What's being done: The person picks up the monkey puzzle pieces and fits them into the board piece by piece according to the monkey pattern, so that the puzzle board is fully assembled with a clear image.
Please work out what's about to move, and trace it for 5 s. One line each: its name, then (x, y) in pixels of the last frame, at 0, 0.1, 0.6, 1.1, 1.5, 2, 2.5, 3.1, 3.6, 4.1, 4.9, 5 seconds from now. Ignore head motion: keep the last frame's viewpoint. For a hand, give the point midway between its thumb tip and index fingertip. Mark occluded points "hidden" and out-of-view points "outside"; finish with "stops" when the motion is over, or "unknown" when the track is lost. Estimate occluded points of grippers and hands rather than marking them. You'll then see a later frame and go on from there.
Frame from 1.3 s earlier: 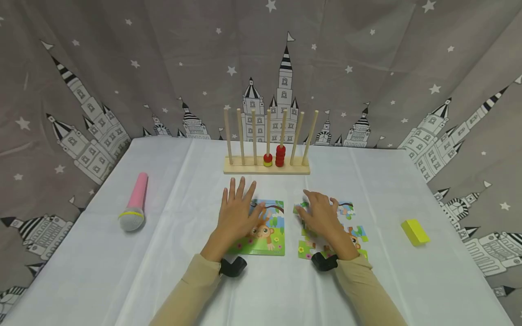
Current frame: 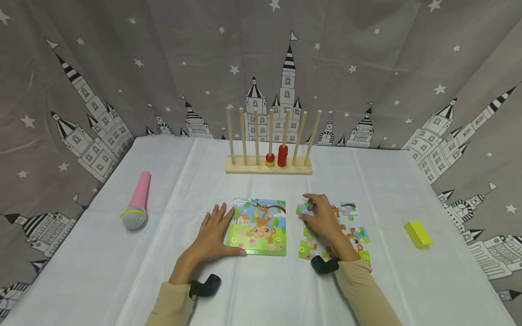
green leafy corner puzzle piece: (304, 209) (304, 209) (304, 210) (283, 209) (261, 207) (245, 206) stops
right hand: (291, 205) (290, 206) (288, 207) (270, 206) (248, 205) (236, 206) (234, 206) (233, 208) (233, 206) (251, 202) (330, 200) (328, 201)

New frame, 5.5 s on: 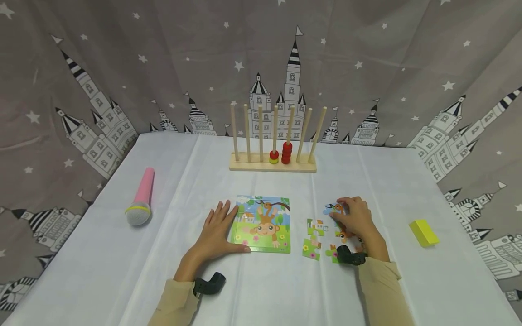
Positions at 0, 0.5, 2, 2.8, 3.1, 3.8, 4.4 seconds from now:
blue puzzle piece with monkey legs: (334, 210) (335, 209) (312, 210) (264, 204) stops
right hand: (324, 206) (325, 206) (306, 207) (263, 201) (257, 201) (256, 203) (254, 204)

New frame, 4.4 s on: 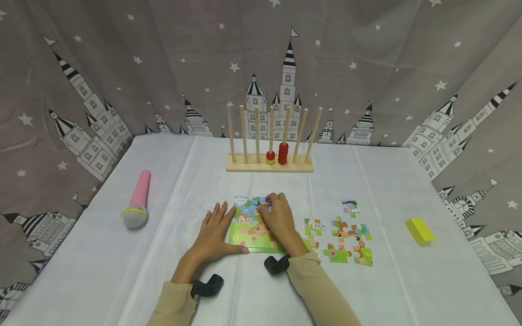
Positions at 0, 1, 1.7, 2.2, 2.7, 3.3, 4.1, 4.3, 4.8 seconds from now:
right hand: (251, 204) (228, 222) (246, 210) (304, 194) (345, 196) (341, 203) (340, 204) (340, 204) (341, 200)

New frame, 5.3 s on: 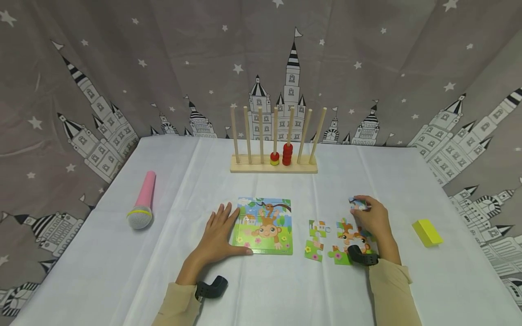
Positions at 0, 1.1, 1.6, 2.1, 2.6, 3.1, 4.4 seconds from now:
blue corner puzzle piece with branch: (358, 205) (315, 203) (285, 207) (281, 206) stops
right hand: (344, 202) (301, 202) (273, 204) (269, 203) (270, 205) (270, 206) (278, 210)

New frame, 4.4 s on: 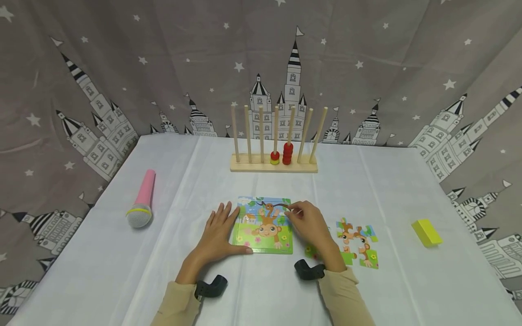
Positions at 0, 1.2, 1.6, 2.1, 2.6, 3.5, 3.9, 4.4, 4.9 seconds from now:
puzzle piece with little house: hidden (316, 227) (316, 226) (316, 226) (316, 226) (317, 228) (316, 228) (313, 227) (297, 225)
right hand: (277, 210) (305, 221) (304, 222) (303, 223) (302, 222) (299, 228) (300, 226) (299, 222) (284, 219)

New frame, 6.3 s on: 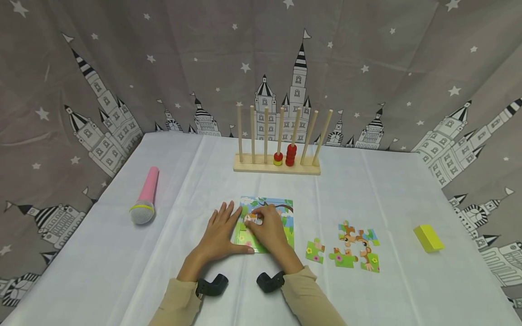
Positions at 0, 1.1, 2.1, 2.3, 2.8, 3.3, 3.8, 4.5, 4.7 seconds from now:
right hand: (239, 218) (240, 220) (228, 236) (227, 237) (226, 240) (228, 237) (259, 221) (332, 217) (340, 220)

